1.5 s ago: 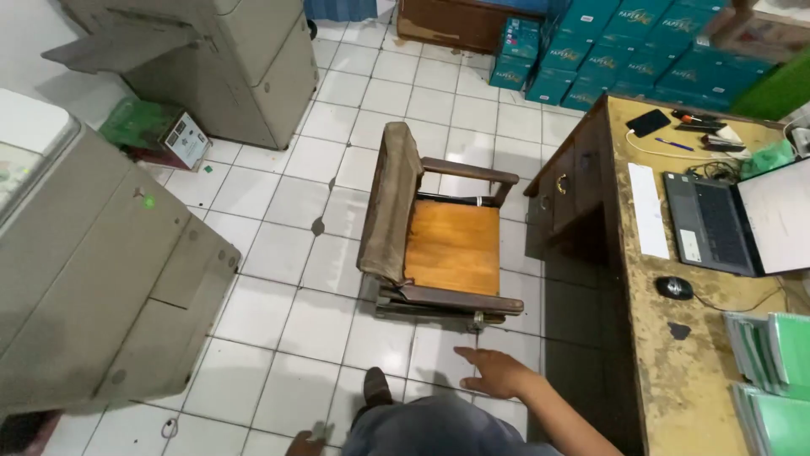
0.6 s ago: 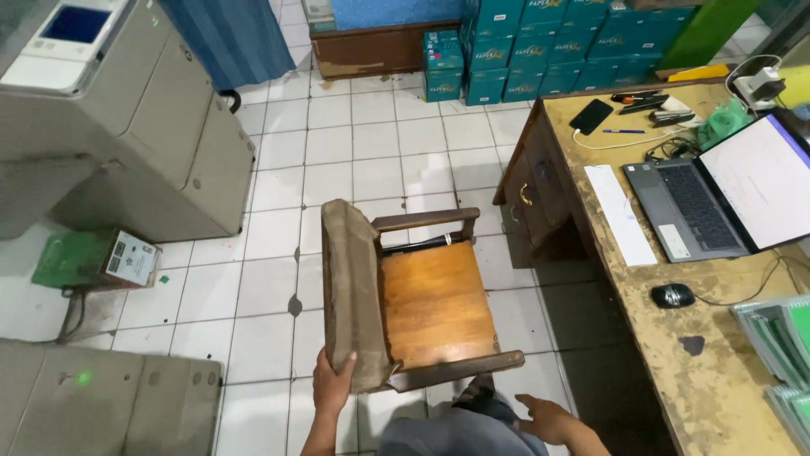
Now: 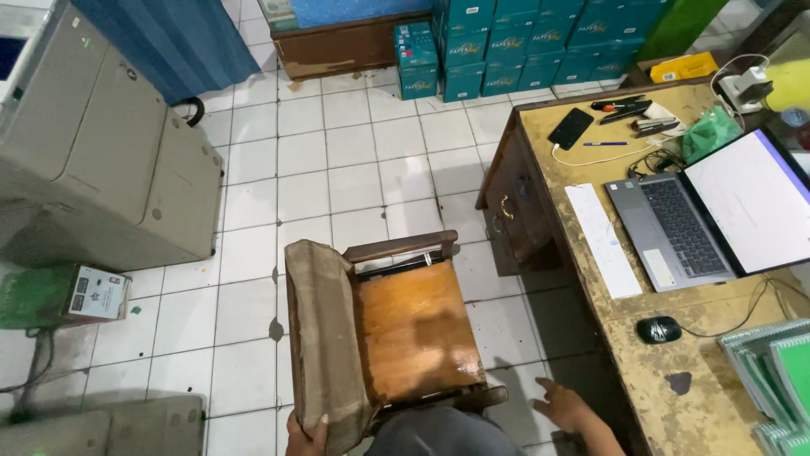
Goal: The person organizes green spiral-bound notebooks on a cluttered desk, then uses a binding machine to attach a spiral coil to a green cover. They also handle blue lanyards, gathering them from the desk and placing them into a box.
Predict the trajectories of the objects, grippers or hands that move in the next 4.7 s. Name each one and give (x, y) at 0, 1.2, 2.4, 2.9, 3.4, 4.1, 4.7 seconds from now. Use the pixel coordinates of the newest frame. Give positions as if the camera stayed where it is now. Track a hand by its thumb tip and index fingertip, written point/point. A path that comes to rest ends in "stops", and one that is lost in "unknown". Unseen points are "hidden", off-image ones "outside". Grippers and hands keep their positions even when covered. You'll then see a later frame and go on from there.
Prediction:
green spiral notebook: (792, 443) (792, 443) outside outside outside outside hidden
left hand: (324, 418)/(303, 403) (598, 436)/(609, 399) outside outside/(759, 439) outside/(773, 454) outside (774, 437)/(752, 424)
right hand: (535, 403)/(539, 379) outside outside outside outside outside outside

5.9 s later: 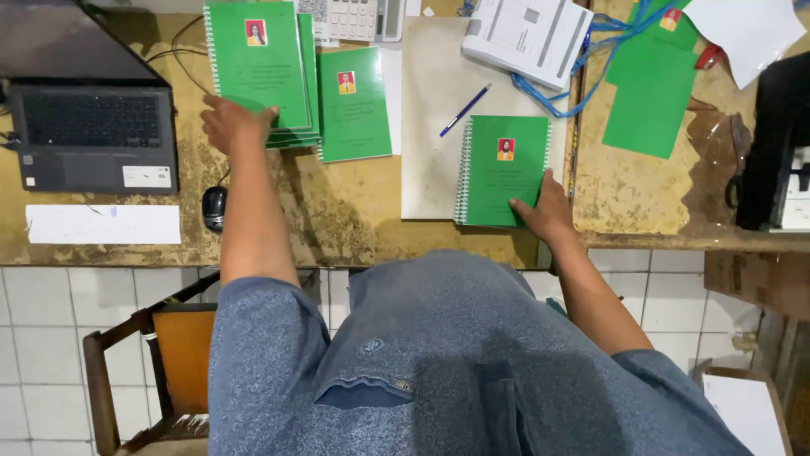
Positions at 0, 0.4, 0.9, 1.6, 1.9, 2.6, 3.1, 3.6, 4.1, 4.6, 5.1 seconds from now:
green spiral notebook: (258, 66) (338, 43) (535, 181) (507, 170) (522, 147) hidden hidden hidden hidden hidden hidden
green spiral notebook: (354, 104) (354, 104) (354, 104) (362, 104) (441, 137) (506, 167) (501, 166) (501, 166) hidden hidden hidden
green spiral notebook: hidden (259, 68) (259, 68) (259, 68) (259, 68) (266, 72) (342, 30) (505, 180) (512, 164) (496, 205) hidden
green spiral notebook: hidden hidden hidden hidden hidden hidden (258, 57) (258, 57) (277, 78) (463, 78) (505, 154)
left hand: (277, 113)/(207, 97) (315, 81)/(312, 55) (379, 143)/(353, 130) (341, 142)/(338, 145) (420, 185)/(412, 162) (270, 113)/(214, 103) (316, 74)/(312, 40) (333, 72)/(319, 34) (277, 121)/(236, 107) (429, 148)/(409, 115) (290, 113)/(227, 104)
right hand: (519, 204)/(550, 173) (511, 175)/(531, 130) (557, 206)/(566, 185) (519, 192)/(549, 156) (522, 147)/(483, 156) (518, 205)/(549, 162) (497, 162)/(506, 118) (552, 210)/(549, 183) (535, 195)/(563, 160) (552, 131)/(517, 128) (530, 194)/(562, 159)

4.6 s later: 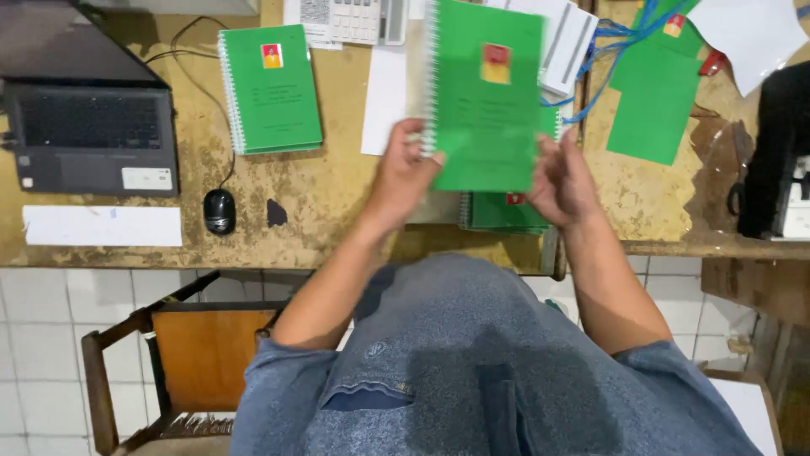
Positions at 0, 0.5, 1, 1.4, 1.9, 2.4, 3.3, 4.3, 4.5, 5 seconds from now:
green spiral notebook: (486, 96) (518, 164) (508, 150) (508, 150) hidden hidden hidden hidden hidden hidden
green spiral notebook: (271, 87) (279, 81) (342, 41) (514, 205) (528, 164) (524, 166) hidden hidden hidden hidden
green spiral notebook: hidden hidden (263, 93) (263, 93) (281, 93) (359, 71) (523, 170) (500, 209) hidden hidden
green spiral notebook: hidden hidden hidden hidden hidden (268, 90) (275, 94) (590, 171) (526, 169) (523, 180)
left hand: (439, 155)/(420, 121) (296, 113)/(232, 104) (318, 79)/(313, 58) (474, 152)/(486, 103) (300, 128)/(243, 116) (346, 99)/(325, 87) (283, 136)/(232, 124) (500, 109)/(466, 43) (462, 127)/(441, 120) (522, 163)/(488, 150)
right hand: (563, 139)/(527, 134) (537, 199)/(570, 166) (531, 177)/(553, 126) (570, 220)/(559, 179) (545, 206)/(577, 168) (536, 170)/(554, 140) (547, 212)/(576, 175) (633, 199)/(644, 166) (571, 189)/(593, 165) (549, 198)/(559, 189)

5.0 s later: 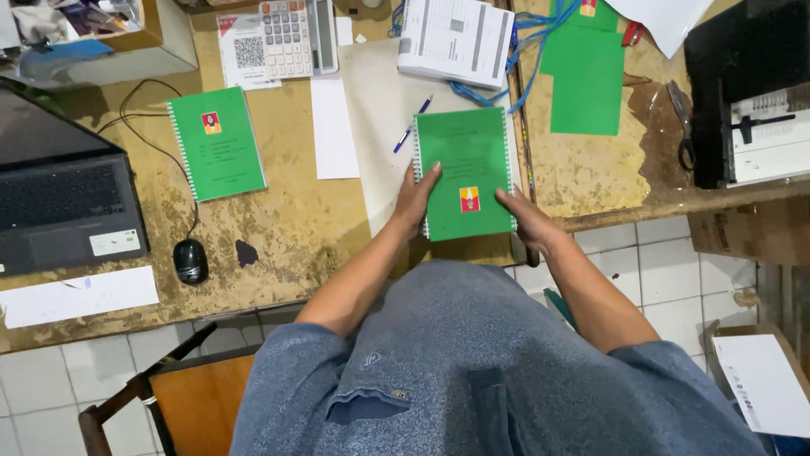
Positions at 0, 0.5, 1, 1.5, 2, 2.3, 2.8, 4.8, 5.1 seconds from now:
green spiral notebook: (464, 174) (465, 188) (450, 238) (496, 252) (786, 300) outside outside outside outside
left hand: (453, 158)/(426, 153) (444, 186)/(424, 177) (415, 224)/(404, 218) (458, 224)/(445, 215) (715, 254)/(698, 231) outside outside outside (779, 276)/(743, 263)
right hand: (497, 187)/(509, 177) (498, 203)/(507, 182) (485, 248)/(500, 230) (525, 278)/(540, 254) (784, 349)/outside outside outside unknown

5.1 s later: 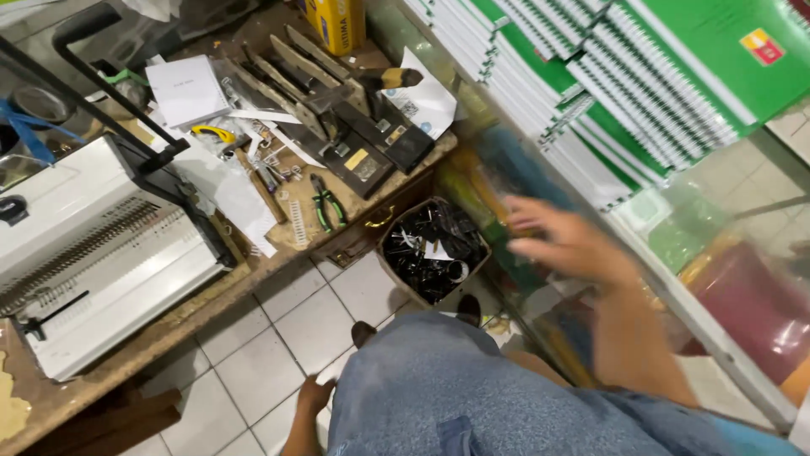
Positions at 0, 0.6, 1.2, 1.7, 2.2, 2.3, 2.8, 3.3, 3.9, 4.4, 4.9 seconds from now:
left hand: (336, 374)/(316, 371) (303, 382)/(289, 382) (271, 360)/(259, 363) (281, 376)/(269, 377) (278, 380)/(266, 383) (277, 379)/(266, 383) (276, 382)/(264, 385) (281, 402)/(269, 409) (299, 395)/(285, 404) (300, 369)/(287, 374) (300, 350)/(285, 350)
right hand: (521, 251)/(510, 202) (385, 307)/(374, 270) (512, 214)/(551, 165) (522, 193)/(573, 144) (553, 187)/(606, 147) (549, 183)/(602, 142) (499, 117)/(532, 60) (437, 56)/outside outside (486, 23)/outside (533, 104)/(603, 57)

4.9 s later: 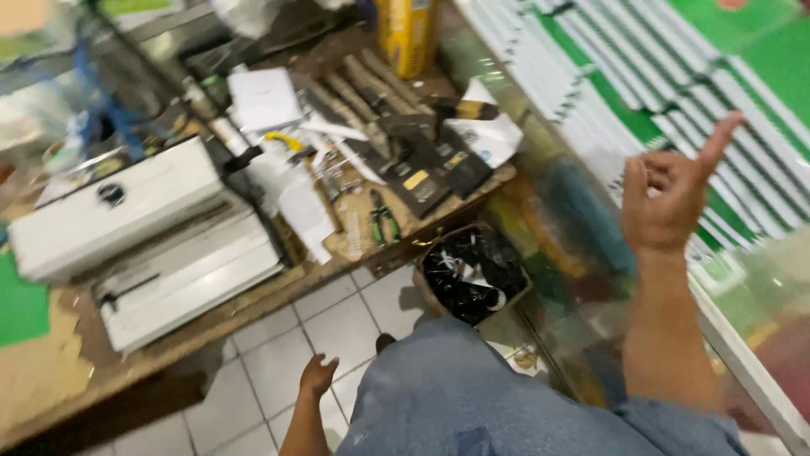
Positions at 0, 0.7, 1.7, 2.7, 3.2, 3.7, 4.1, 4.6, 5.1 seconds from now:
loose green cover sheets: (20, 307) (20, 307) (20, 307) outside outside outside outside outside outside
left hand: (338, 358)/(323, 356) outside outside outside outside outside outside outside outside
right hand: (629, 158)/(720, 125) (440, 302)/(422, 274) (163, 443)/(141, 427) (56, 328)/(85, 297) (42, 303)/(75, 286) (41, 318)/(58, 313) outside outside outside

